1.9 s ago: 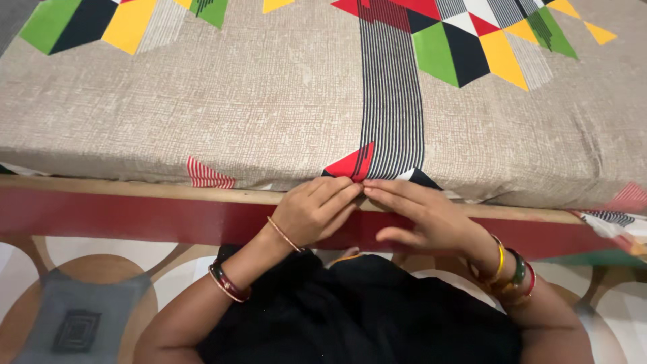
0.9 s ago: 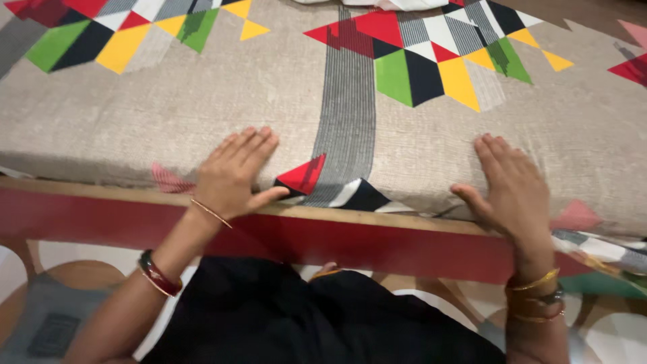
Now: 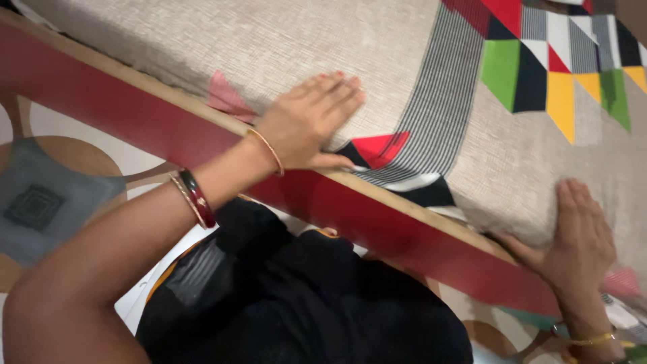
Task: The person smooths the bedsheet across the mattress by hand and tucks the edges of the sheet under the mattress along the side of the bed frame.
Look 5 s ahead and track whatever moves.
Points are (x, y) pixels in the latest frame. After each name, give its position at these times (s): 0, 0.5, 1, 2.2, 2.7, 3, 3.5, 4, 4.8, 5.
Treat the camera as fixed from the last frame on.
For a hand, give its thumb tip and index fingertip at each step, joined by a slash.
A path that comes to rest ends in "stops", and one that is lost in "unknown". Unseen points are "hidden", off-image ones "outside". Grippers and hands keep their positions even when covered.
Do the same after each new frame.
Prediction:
beige bedsheet with colorful geometric pattern: (384, 91) (343, 89) (332, 111) (474, 146) (584, 209) (596, 218) (549, 207) (529, 191) (538, 203) (533, 205)
left hand: (353, 170)/(359, 91) (387, 150)/(381, 106) (376, 142)/(381, 113) (521, 249)/(543, 179) (515, 237)/(526, 180) (523, 206)/(525, 153) (606, 233)/(610, 179) (609, 309)/outside (540, 349)/(563, 342) outside/(533, 360)
right hand: (502, 231)/(564, 187) (532, 256)/(586, 208) (530, 243)/(593, 208) (529, 157)/(547, 137) unknown

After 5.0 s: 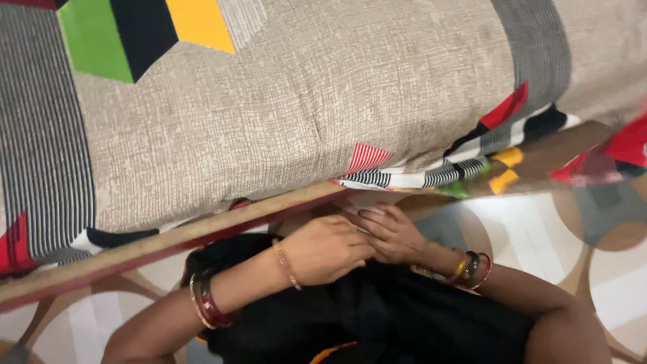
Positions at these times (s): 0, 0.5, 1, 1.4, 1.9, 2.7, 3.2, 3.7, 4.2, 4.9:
beige bedsheet with colorful geometric pattern: (303, 106) (297, 115) (311, 120) (307, 118) (308, 113) (298, 119) (292, 117) (289, 100) (285, 97) (290, 103)
left hand: (362, 269)/(367, 256) (353, 211)/(363, 177) (362, 235)/(360, 182) (354, 215)/(363, 172) (363, 200)/(379, 159) (348, 216)/(352, 172) (345, 207)/(353, 170) (347, 221)/(353, 199) (345, 212)/(349, 192) (281, 90)/(287, 39)
right hand: (364, 243)/(363, 231) (373, 216)/(373, 208) (379, 204)/(380, 186) (378, 221)/(385, 195) (373, 222)/(385, 198) (380, 214)/(383, 200) (387, 234)/(372, 191) (385, 229)/(356, 193) (357, 204)/(357, 183) (336, 59)/outside

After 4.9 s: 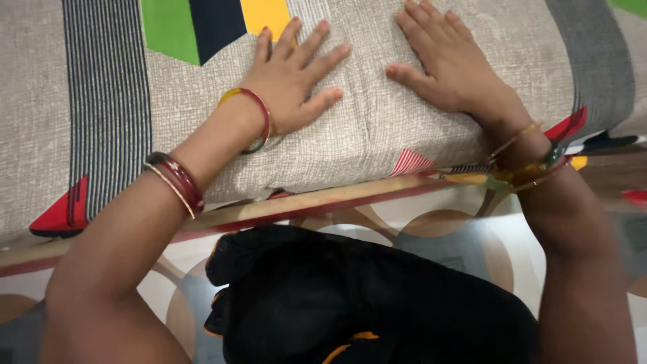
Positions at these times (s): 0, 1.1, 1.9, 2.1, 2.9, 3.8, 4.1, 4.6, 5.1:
beige bedsheet with colorful geometric pattern: (339, 106) (379, 87) (355, 91) (364, 83) (391, 70) (409, 85) (411, 106) (409, 123) (403, 130)
left hand: (334, 93)/(345, 45) (412, 151)/(413, 148) (350, 161)/(317, 82) (353, 184)/(327, 83) (410, 183)/(439, 101) (379, 195)/(423, 177) (379, 199)/(419, 172) (377, 203)/(421, 165) (392, 177)/(429, 146)
right hand: (389, 69)/(402, 11) (511, 127)/(516, 134) (550, 121)/(575, 87) (368, 204)/(380, 117) (565, 99)/(594, 45) (555, 154)/(542, 123) (542, 143)/(532, 114) (424, 160)/(431, 117) (590, 184)/(637, 139)

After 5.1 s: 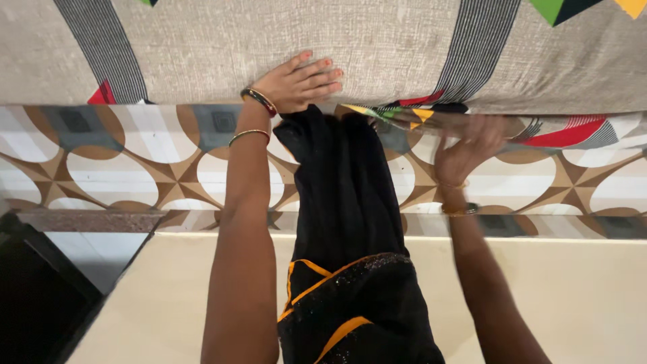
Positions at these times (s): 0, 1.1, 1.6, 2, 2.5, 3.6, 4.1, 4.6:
beige bedsheet with colorful geometric pattern: (334, 51) (338, 32) (336, 37) (333, 46) (332, 50) (352, 55) (395, 64) (404, 67)
left hand: (315, 90)/(341, 80) (347, 113)/(349, 105) (345, 103)/(347, 96) (347, 110)/(350, 99) (343, 170)/(351, 150) (320, 74)/(304, 41) (389, 139)/(404, 116) (408, 127)/(415, 102)
right hand: (445, 126)/(480, 114) (358, 126)/(365, 110) (365, 119)/(367, 107) (344, 138)/(356, 103) (366, 130)/(378, 97) (414, 72)/(437, 43) (422, 157)/(424, 139) (439, 129)/(446, 103)

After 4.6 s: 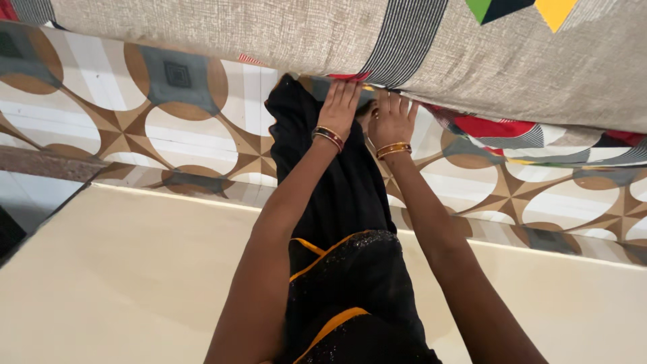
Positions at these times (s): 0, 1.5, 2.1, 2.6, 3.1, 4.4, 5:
beige bedsheet with colorful geometric pattern: (349, 42) (357, 28) (357, 29) (365, 37) (362, 33) (330, 14) (416, 45)
left hand: (348, 107)/(357, 82) (348, 95)/(350, 94) (358, 102)/(363, 86) (342, 111)/(347, 81) (344, 98)/(351, 78) (249, 27)/outside (367, 122)/(380, 102)
right hand: (375, 113)/(384, 88) (362, 129)/(379, 94) (370, 102)/(386, 89) (373, 104)/(385, 83) (357, 115)/(365, 86) (323, 49)/(339, 16) (431, 140)/(435, 131)

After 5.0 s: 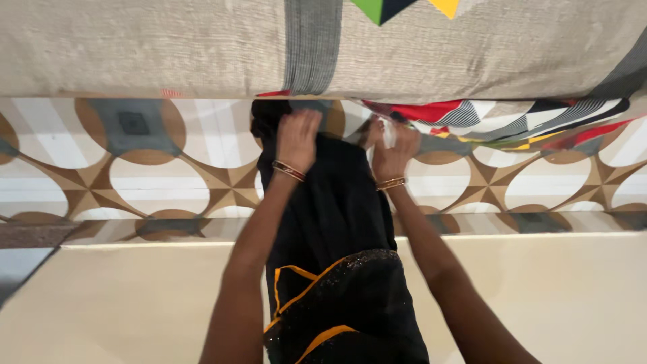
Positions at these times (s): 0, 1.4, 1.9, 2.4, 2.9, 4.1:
beige bedsheet with colorful geometric pattern: (339, 53) (367, 33) (378, 49) (376, 42) (368, 44) (345, 32)
left hand: (309, 134)/(317, 113) (361, 111)/(358, 104) (360, 113)/(357, 104) (360, 113)/(363, 93) (382, 161)/(386, 134) (237, 72)/(193, 50)
right hand: (376, 140)/(377, 131) (370, 119)/(381, 99) (381, 116)/(383, 109) (379, 161)/(387, 127) (381, 133)/(390, 100) (293, 87)/(305, 49)

